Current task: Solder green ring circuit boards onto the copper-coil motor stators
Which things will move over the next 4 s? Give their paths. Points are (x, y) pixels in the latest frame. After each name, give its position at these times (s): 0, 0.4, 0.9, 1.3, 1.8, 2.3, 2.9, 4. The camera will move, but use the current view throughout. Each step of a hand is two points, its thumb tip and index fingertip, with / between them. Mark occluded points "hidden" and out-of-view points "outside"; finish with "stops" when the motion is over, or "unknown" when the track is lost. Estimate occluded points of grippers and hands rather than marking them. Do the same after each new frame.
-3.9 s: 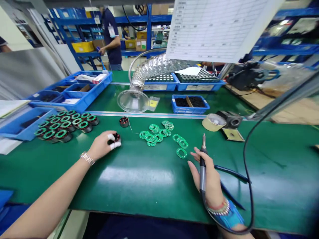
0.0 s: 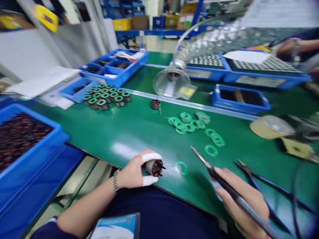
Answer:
soldering iron: (230, 191) (240, 191) (240, 190) (236, 189) (233, 188) stops
copper-coil motor stator: (155, 167) (161, 166) (160, 163) stops
left hand: (159, 179)/(164, 160) (161, 175)/(171, 160) (160, 171)/(169, 157) stops
right hand: (220, 188)/(215, 175) (213, 180)/(207, 174) (208, 178)/(203, 174) stops

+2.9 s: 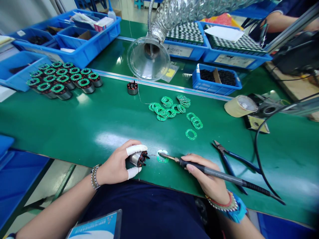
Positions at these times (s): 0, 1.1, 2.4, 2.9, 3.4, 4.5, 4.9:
soldering iron: (209, 171) (209, 172) hidden (270, 139) (188, 169) (163, 163) (161, 160)
green ring circuit board: (162, 156) (162, 156) (162, 156) (162, 156) (165, 154) (148, 157) (149, 158)
left hand: (138, 165)/(148, 150) (138, 166)/(148, 150) (138, 164)/(147, 150) (137, 164)/(147, 150) (143, 170)/(146, 150) (146, 165)/(150, 147) (147, 167)/(150, 148)

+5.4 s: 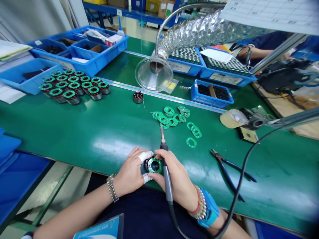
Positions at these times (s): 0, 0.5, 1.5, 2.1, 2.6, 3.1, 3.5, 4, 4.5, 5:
soldering iron: (166, 167) (165, 168) (174, 169) (168, 178) (206, 181) (203, 177) (202, 177) (203, 175) (173, 171) (173, 173)
copper-coil motor stator: (149, 167) (149, 166) (155, 168) (153, 168) (154, 167) (154, 167) (154, 167) (154, 167) (155, 165) (156, 168)
left hand: (152, 173)/(156, 156) (151, 171)/(154, 154) (152, 165)/(149, 168) (152, 162)/(147, 165) (149, 163)/(147, 166) (149, 163)/(147, 166) (149, 163)/(147, 166) (149, 164)/(146, 165) (144, 161)/(145, 159) (154, 165)/(151, 166)
right hand: (150, 173)/(153, 154) (152, 171)/(155, 154) (158, 172)/(160, 158) (159, 172)/(153, 167) (187, 173)/(180, 167) (182, 171)/(175, 167) (181, 171)/(175, 167) (186, 168)/(182, 158) (160, 171)/(156, 159) (157, 173)/(160, 158)

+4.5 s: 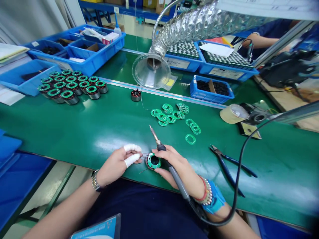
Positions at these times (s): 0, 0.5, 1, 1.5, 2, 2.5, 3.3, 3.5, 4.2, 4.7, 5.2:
soldering iron: (170, 167) (171, 170) (173, 173) (202, 181) (198, 181) (198, 182) (170, 169) (166, 169) stops
left hand: (142, 158)/(143, 156) (152, 162)/(148, 163) (149, 163)/(146, 167) (147, 164)/(145, 168) (146, 164)/(144, 167) (147, 164)/(144, 167) (146, 163)/(142, 170) (147, 159)/(144, 167) (142, 163)/(143, 165) (142, 161)/(142, 167) (139, 168)/(145, 158)
right hand: (158, 168)/(154, 156) (155, 170)/(157, 155) (160, 167)/(155, 161) (181, 175)/(172, 170) (179, 175)/(168, 170) (181, 177)/(171, 171) (155, 171)/(153, 158) stops

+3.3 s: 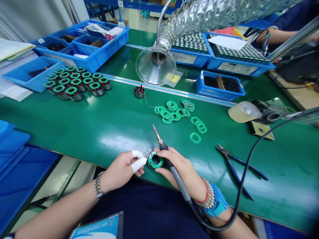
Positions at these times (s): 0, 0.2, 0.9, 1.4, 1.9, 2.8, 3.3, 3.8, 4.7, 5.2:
soldering iron: (172, 168) (169, 168) (168, 168) (168, 168) (168, 167) (181, 175) (176, 173) (180, 167) (176, 169) (177, 170)
left hand: (148, 160)/(144, 168) (149, 157)/(146, 165) (143, 161)/(145, 162) (144, 158)/(143, 164) (141, 166)/(147, 155) (153, 169)/(151, 151) (153, 167)/(150, 151) (152, 167)/(148, 152) (154, 166)/(150, 153) (140, 159)/(147, 154)
right hand: (157, 169)/(155, 156) (157, 169)/(155, 157) (156, 168)/(154, 156) (155, 168)/(155, 157) (156, 167)/(154, 156) (169, 169)/(166, 158) (170, 167)/(164, 156) (168, 161)/(170, 149) (165, 165)/(164, 154) (161, 170)/(161, 154)

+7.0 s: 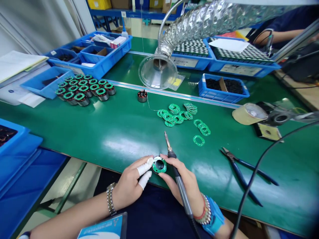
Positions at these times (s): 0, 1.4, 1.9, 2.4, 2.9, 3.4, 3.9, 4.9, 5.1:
soldering iron: (177, 174) (207, 161) (210, 165) (210, 163) (211, 166) (183, 172) (185, 171) (168, 165) (168, 164)
copper-coil motor stator: (159, 166) (90, 96) stops
green ring circuit board: (159, 165) (88, 93) stops
copper-coil motor stator: (143, 96) (143, 96) (143, 96) (143, 96) (133, 108) (156, 163) stops
right hand: (162, 173)/(164, 161) (190, 153)/(199, 143) (192, 157)/(201, 146) (193, 157)/(201, 147) (197, 157)/(201, 147) (171, 166)/(168, 157) (173, 161)/(174, 150) (157, 170)/(155, 154) (156, 169)/(156, 153)

